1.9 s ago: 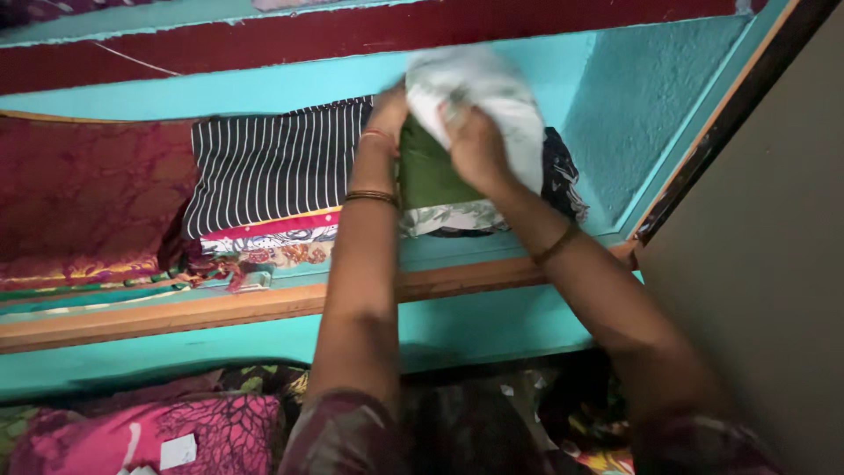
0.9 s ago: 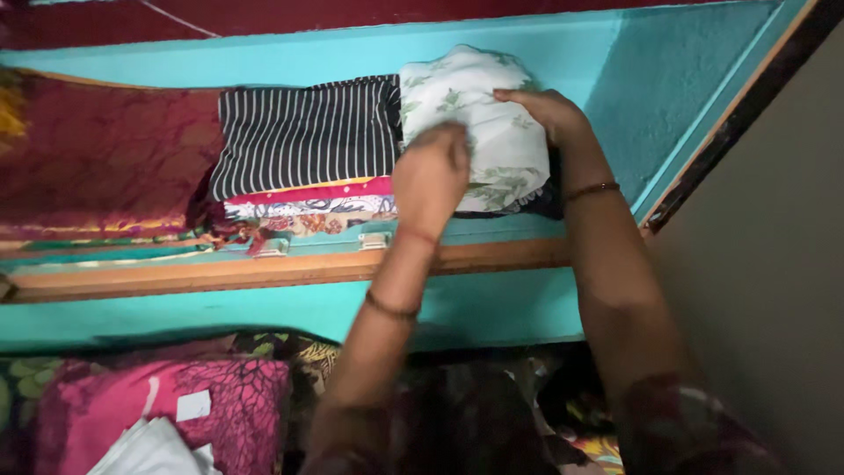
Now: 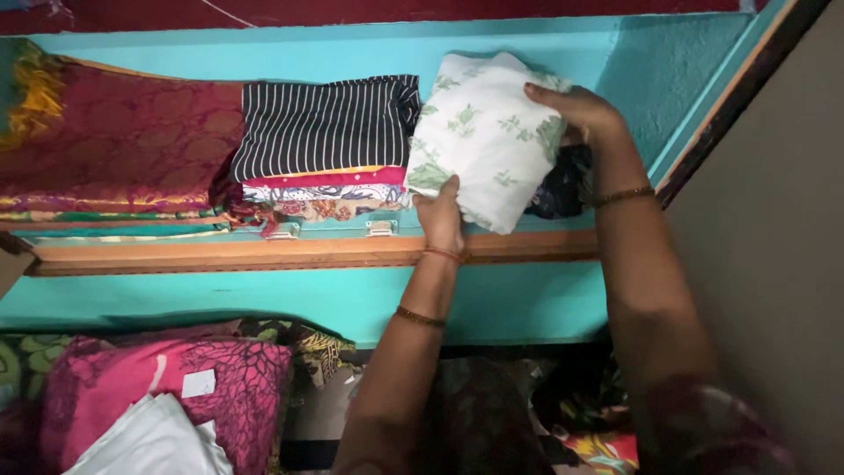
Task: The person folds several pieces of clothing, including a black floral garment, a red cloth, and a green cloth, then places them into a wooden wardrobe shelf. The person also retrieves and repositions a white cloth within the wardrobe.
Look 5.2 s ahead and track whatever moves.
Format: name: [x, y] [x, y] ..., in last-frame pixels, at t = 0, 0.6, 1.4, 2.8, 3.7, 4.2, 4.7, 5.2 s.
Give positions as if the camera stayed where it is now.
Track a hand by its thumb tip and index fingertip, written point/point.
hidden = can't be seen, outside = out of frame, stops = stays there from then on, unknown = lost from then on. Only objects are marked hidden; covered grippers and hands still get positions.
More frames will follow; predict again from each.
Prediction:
white and green floral garment bundle: [488, 139] [487, 162] [486, 125] [504, 137] [499, 144] [500, 151] [505, 148] [521, 157]
left hand: [455, 179]/[432, 181] [471, 186]/[439, 187] [483, 162]/[457, 163] [452, 147]/[442, 149] [426, 193]/[438, 198] [444, 174]/[449, 171] [418, 141]/[447, 123] [493, 135]/[487, 123]
right hand: [525, 93]/[535, 106] [497, 124]/[504, 93] [527, 78]/[531, 56] [498, 107]/[518, 126] [466, 107]/[490, 107] [507, 102]/[506, 107] [532, 99]/[520, 102] [514, 94]/[515, 103]

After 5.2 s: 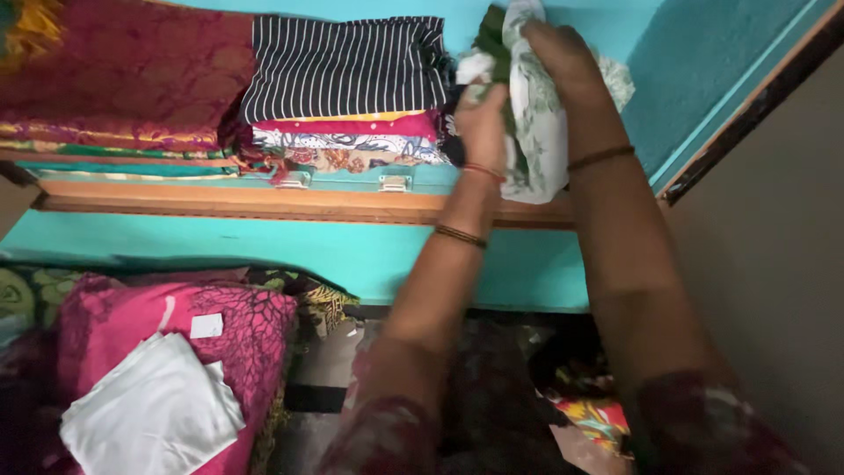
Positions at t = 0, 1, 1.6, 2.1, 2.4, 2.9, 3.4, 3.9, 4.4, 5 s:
white and green floral garment bundle: [527, 112] [561, 78] [554, 94] [591, 62] [562, 62] [395, 28] [287, 40] [312, 46] [300, 57] [311, 30]
left hand: [500, 87]/[493, 73] [512, 60]/[517, 66] [533, 71]/[531, 64] [510, 47]/[513, 10] [548, 185]/[482, 98] [359, 95]/[331, 23] [254, 46]/[242, 39] [227, 10]/[232, 38] [322, 44]/[314, 40] [356, 125]/[355, 122]
right hand: [523, 42]/[523, 52] [567, 38]/[571, 26] [536, 59]/[571, 54] [633, 14]/[646, 16] [630, 21]/[614, 23] outside/[495, 12] [343, 23]/[359, 14] [376, 34]/[404, 21] [313, 24]/[324, 15] [566, 62]/[592, 54]

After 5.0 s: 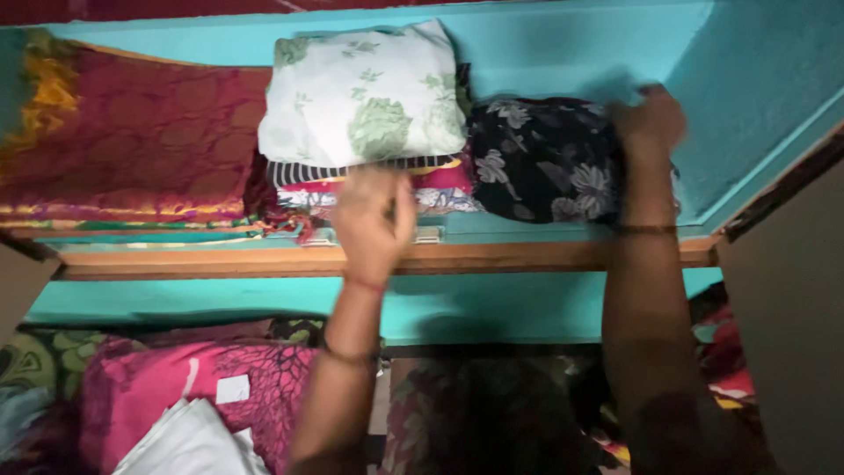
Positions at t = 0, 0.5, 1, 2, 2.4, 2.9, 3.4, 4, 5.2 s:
black floral garment with red cloth inside: [554, 161] [557, 157] [561, 159] [546, 139] [539, 152] [276, 187] [340, 80] [381, 45] [383, 71]
left hand: [407, 177]/[404, 172] [521, 140]/[487, 167] [528, 146]/[491, 162] [509, 171]/[492, 141] [509, 176]/[504, 151] [278, 222]/[209, 212] [297, 94]/[252, 56] outside [233, 21]/[265, 30]
right hand: [608, 99]/[635, 91] [606, 121]/[627, 149] [617, 122]/[618, 137] [568, 162]/[555, 155] [556, 272]/[557, 266] [395, 267]/[409, 273] [438, 87]/[439, 81] outside [331, 76]/[343, 22]

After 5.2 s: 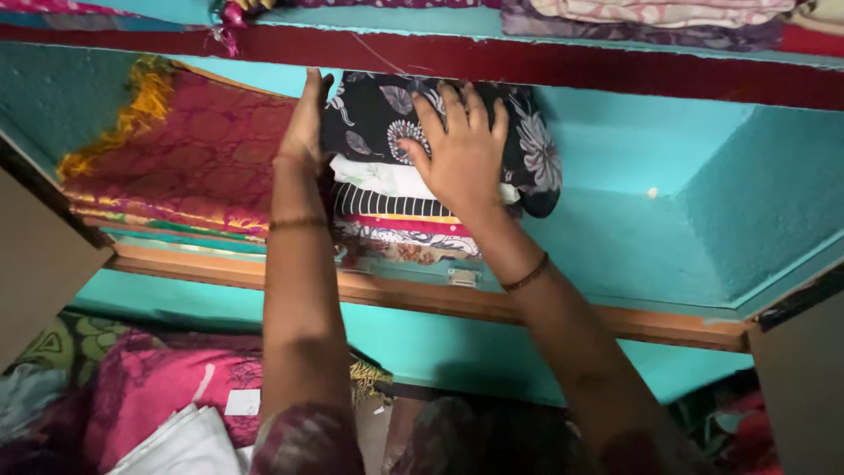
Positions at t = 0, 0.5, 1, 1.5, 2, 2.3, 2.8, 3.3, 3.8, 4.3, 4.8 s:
black floral garment with red cloth inside: [442, 132] [435, 131] [440, 128] [442, 166] hidden hidden hidden hidden hidden hidden hidden
folded white cloth: [182, 446] [182, 446] [182, 446] [182, 446] outside outside outside outside [174, 474] outside outside
left hand: [313, 74]/[339, 82] [362, 128]/[322, 103] [384, 176]/[337, 150] [302, 346]/[299, 335] outside outside outside outside outside outside outside
right hand: [398, 137]/[417, 92] [392, 134]/[410, 92] [468, 226]/[468, 204] [323, 359]/[322, 354] [263, 462]/[277, 445] outside [270, 457]/[283, 439] outside [184, 469]/[193, 463] outside outside

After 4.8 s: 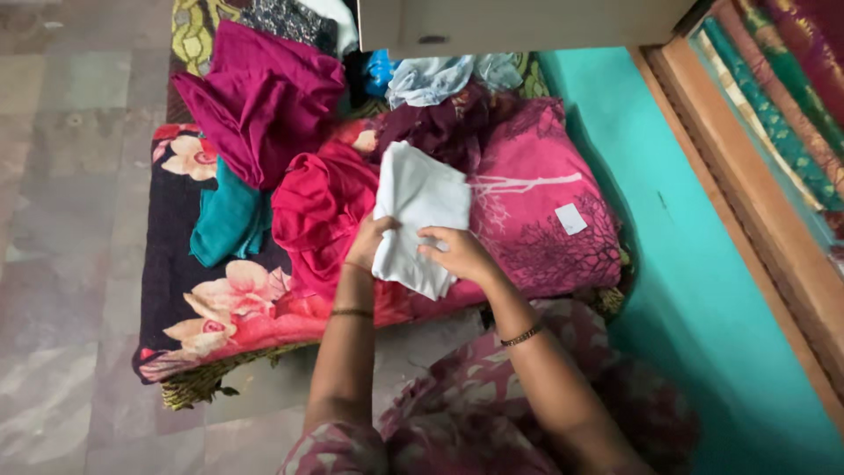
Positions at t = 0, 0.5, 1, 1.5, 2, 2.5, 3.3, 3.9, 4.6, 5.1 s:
folded white cloth: [421, 215] [360, 216] stops
pale blue floral garment: [442, 78] [442, 78] [442, 78] [458, 109] [468, 116] [479, 129] [482, 144] [469, 180] [405, 207] [450, 108]
left hand: [393, 224]/[400, 207] [321, 209]/[299, 193] [380, 220]/[361, 200] [377, 219]/[360, 199] [440, 158]/[427, 153] [475, 90]/[457, 76] [454, 197]/[462, 177] [425, 231]/[426, 222] [356, 222]/[358, 204] [392, 157]/[388, 133]
right hand: [421, 252]/[420, 237] [434, 220]/[436, 213] [417, 155]/[426, 119] [471, 173]/[462, 168] [474, 210]/[486, 191] [519, 169]/[523, 158] [536, 170]/[534, 162] [470, 202]/[486, 191] [407, 251]/[409, 249] [457, 178]/[461, 170]

